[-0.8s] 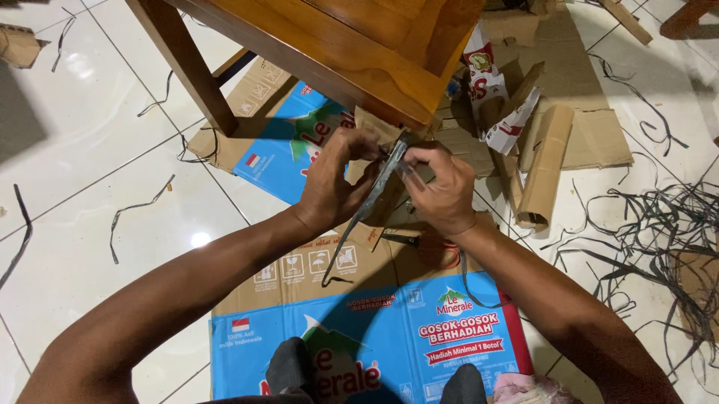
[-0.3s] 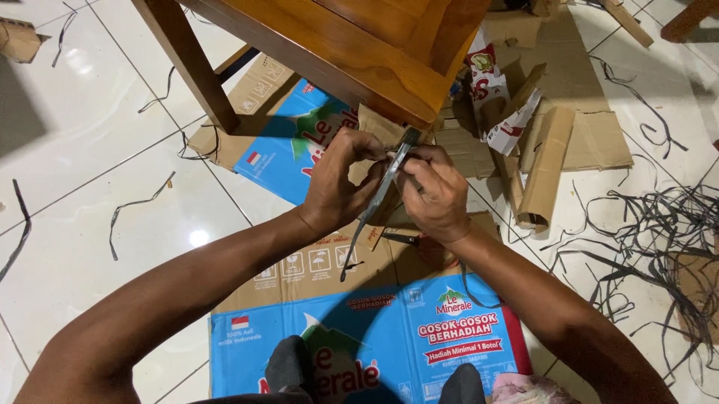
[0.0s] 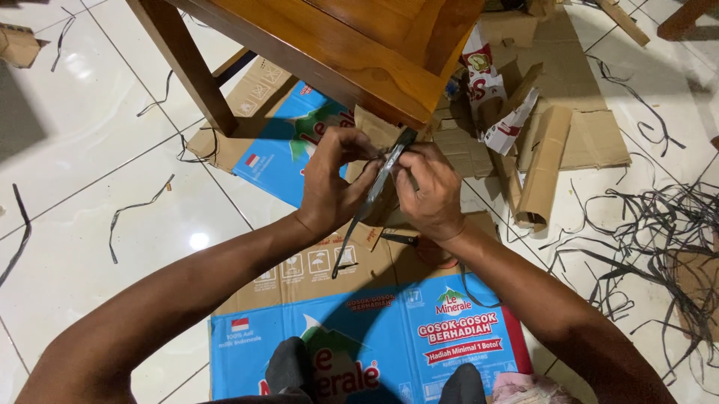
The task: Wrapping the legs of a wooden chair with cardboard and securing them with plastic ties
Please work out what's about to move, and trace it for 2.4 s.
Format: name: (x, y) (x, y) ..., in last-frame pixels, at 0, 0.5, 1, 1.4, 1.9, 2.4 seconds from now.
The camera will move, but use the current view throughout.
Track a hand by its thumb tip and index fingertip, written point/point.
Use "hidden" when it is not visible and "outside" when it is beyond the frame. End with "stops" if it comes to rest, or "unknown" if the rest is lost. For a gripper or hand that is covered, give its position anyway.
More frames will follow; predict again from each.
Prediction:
left hand: (378, 158)/(367, 145) (380, 161)/(378, 159) (374, 155)/(372, 155) (369, 157)/(370, 154) (370, 157)/(372, 157) (376, 156)/(370, 162)
right hand: (402, 167)/(397, 164) (397, 167)/(393, 165) (415, 171)/(413, 161) (424, 178)/(418, 170) (418, 198)/(420, 194) (398, 178)/(394, 185)

